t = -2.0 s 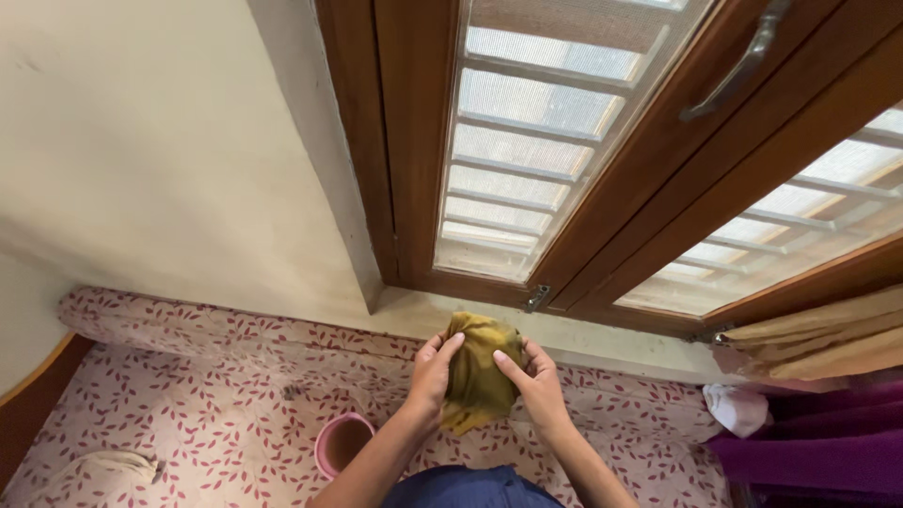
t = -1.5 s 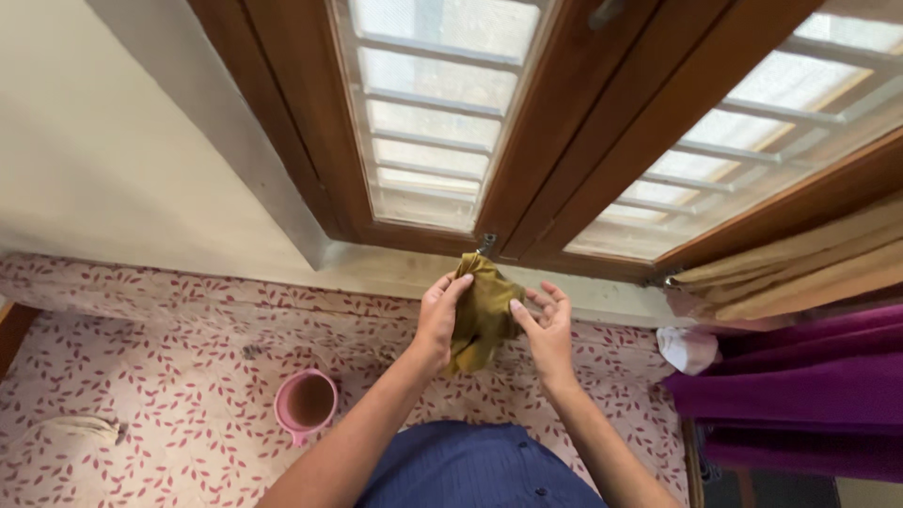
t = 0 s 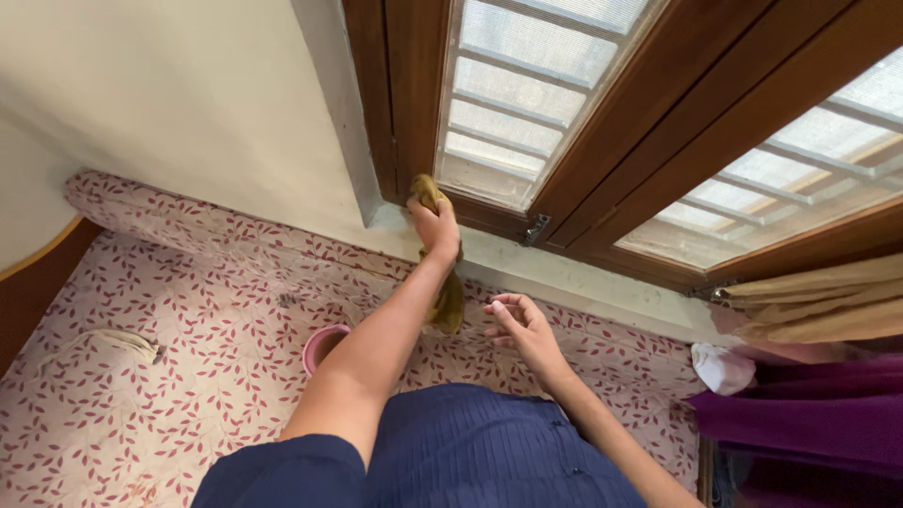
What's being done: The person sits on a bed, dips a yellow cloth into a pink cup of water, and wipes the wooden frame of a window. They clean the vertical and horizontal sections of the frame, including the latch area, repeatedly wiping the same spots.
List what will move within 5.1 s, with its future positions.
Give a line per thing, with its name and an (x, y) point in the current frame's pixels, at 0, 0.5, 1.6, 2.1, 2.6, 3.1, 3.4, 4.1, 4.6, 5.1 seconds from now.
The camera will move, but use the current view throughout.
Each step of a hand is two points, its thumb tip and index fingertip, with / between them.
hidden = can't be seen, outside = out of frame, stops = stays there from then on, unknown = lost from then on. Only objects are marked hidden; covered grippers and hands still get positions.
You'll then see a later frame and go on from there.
yellow cloth: (443, 268) (443, 276) (443, 282) (441, 278) (446, 278) (452, 286) (439, 285) (447, 289) (446, 287) (454, 293)
left hand: (440, 196)/(413, 194) (450, 217)/(432, 191) (446, 225)/(433, 194) (437, 227)/(429, 192) (448, 230)/(444, 192) (457, 237)/(455, 198) (439, 235)/(437, 197) (452, 241)/(450, 207) (448, 242)/(465, 211) (467, 254)/(484, 218)
right hand: (499, 308)/(494, 301) (508, 311)/(500, 306) (507, 309)/(501, 306) (518, 276)/(527, 260) (563, 225)/(579, 206) (570, 218)/(593, 198) (569, 220)/(595, 202) (563, 223)/(595, 204) stops

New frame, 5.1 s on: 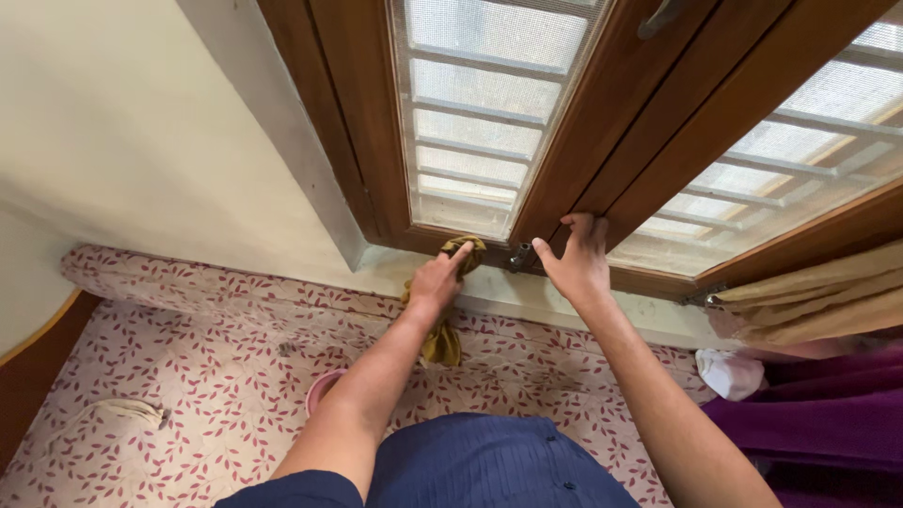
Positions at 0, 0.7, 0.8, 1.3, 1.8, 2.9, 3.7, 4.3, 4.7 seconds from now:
yellow cloth: (444, 317) (475, 254) (463, 256) (474, 258) (461, 256) (487, 264) (486, 260) (468, 265) (483, 263)
left hand: (454, 277)/(466, 240) (465, 271)/(487, 241) (456, 273)/(475, 240) (472, 279)/(484, 242) (457, 272)/(476, 241) (487, 286)/(503, 251) (483, 280)/(502, 246) (460, 280)/(471, 244) (482, 281)/(494, 246)

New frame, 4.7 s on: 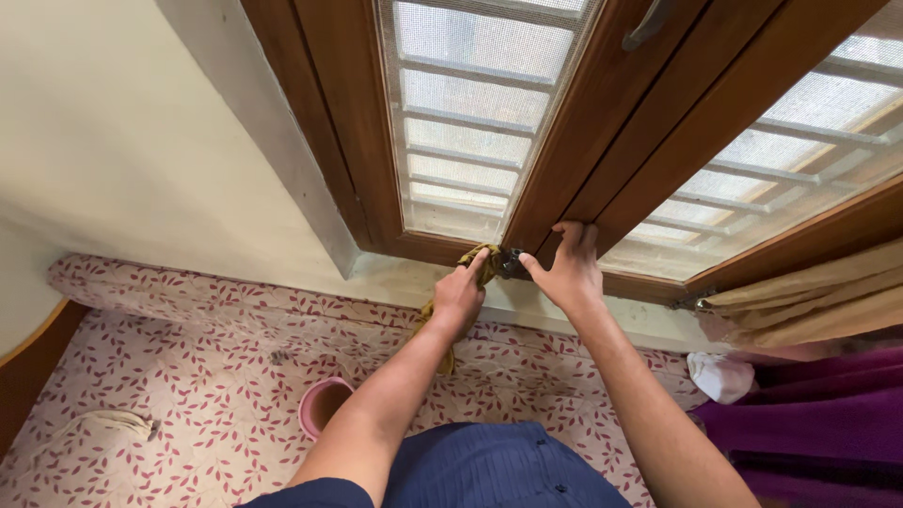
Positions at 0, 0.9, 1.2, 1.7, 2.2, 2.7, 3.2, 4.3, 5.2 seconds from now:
yellow cloth: (477, 268) (433, 321) (422, 318) (413, 312) (416, 313) (424, 326) (430, 306) (488, 276) (479, 275)
left hand: (477, 286)/(489, 251) (430, 278)/(454, 245) (412, 278)/(431, 242) (409, 279)/(398, 234) (413, 280)/(397, 238) (425, 281)/(405, 241) (448, 282)/(426, 249) (501, 302)/(501, 260) (471, 289)/(497, 261)

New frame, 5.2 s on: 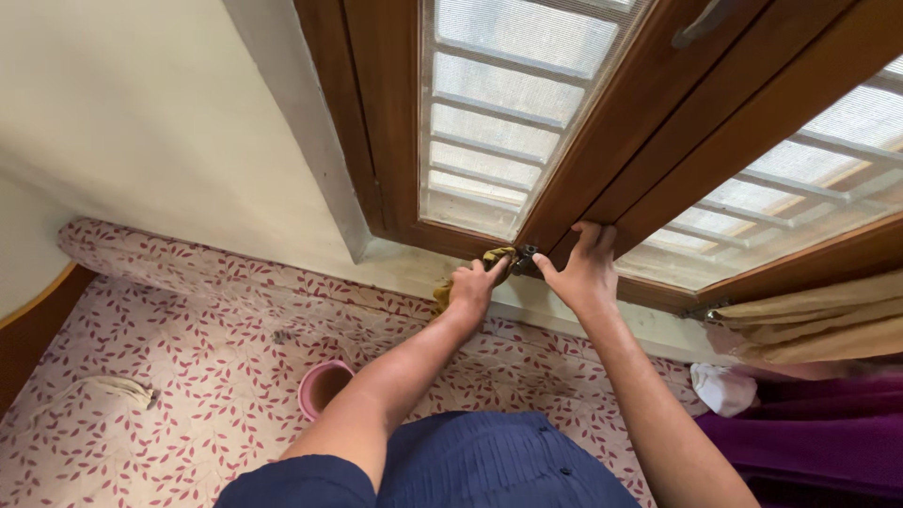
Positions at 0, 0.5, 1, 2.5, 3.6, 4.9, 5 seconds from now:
yellow cloth: (487, 268) (423, 311) (458, 305) (522, 379) (539, 320) (514, 304) (520, 292)
left hand: (478, 282)/(506, 255) (409, 271)/(432, 243) (476, 305)/(465, 258) (530, 266)/(527, 271) (476, 306)/(484, 310) (498, 272)/(495, 278) (498, 266)/(494, 271)
right hand: (538, 257)/(580, 226) (538, 257)/(579, 225) (525, 285)/(536, 278) (541, 348)/(535, 353) (541, 274)/(540, 257) (564, 282)/(546, 284) (569, 281)/(550, 286)

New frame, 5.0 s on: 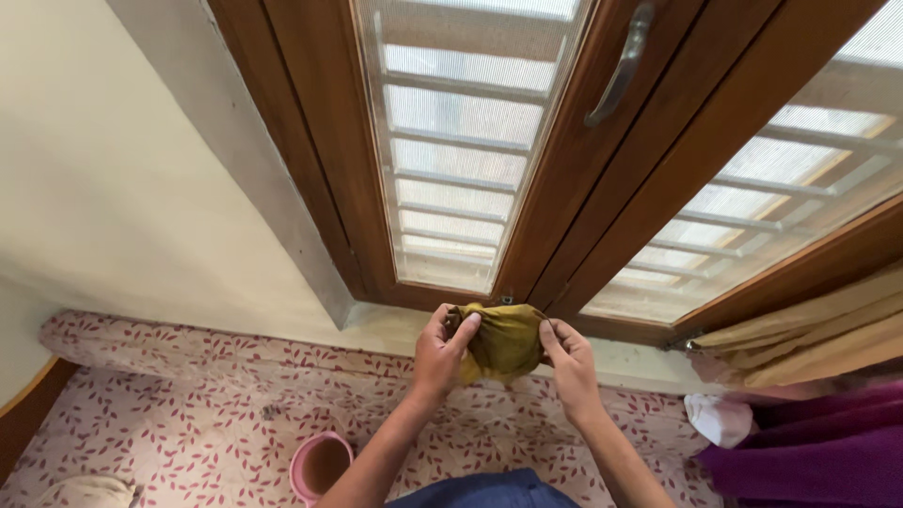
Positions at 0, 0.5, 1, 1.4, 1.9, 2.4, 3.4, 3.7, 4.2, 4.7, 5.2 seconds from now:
yellow cloth: (499, 339) (552, 329) (523, 235) (516, 254) (524, 252) (527, 262) (513, 251) (516, 253) (514, 254) (527, 255) (525, 259)
left hand: (475, 316)/(473, 321) (475, 248)/(474, 236) (351, 85)/(338, 64) (355, 97)/(336, 83) (364, 100)/(335, 62) (354, 101)/(319, 62) (354, 84)/(333, 41) (351, 82)/(324, 33) (354, 93)/(327, 48) (348, 100)/(316, 55) (343, 110)/(308, 63)
right hand: (546, 324)/(529, 330) (616, 298)/(604, 286) (507, 218)/(542, 190) (511, 223)/(545, 210) (512, 225)/(540, 216) (504, 230)/(522, 217) (505, 217)/(546, 195) (506, 218)/(547, 197) (506, 217)/(545, 197) (510, 218)/(540, 195) (503, 227)/(528, 203)

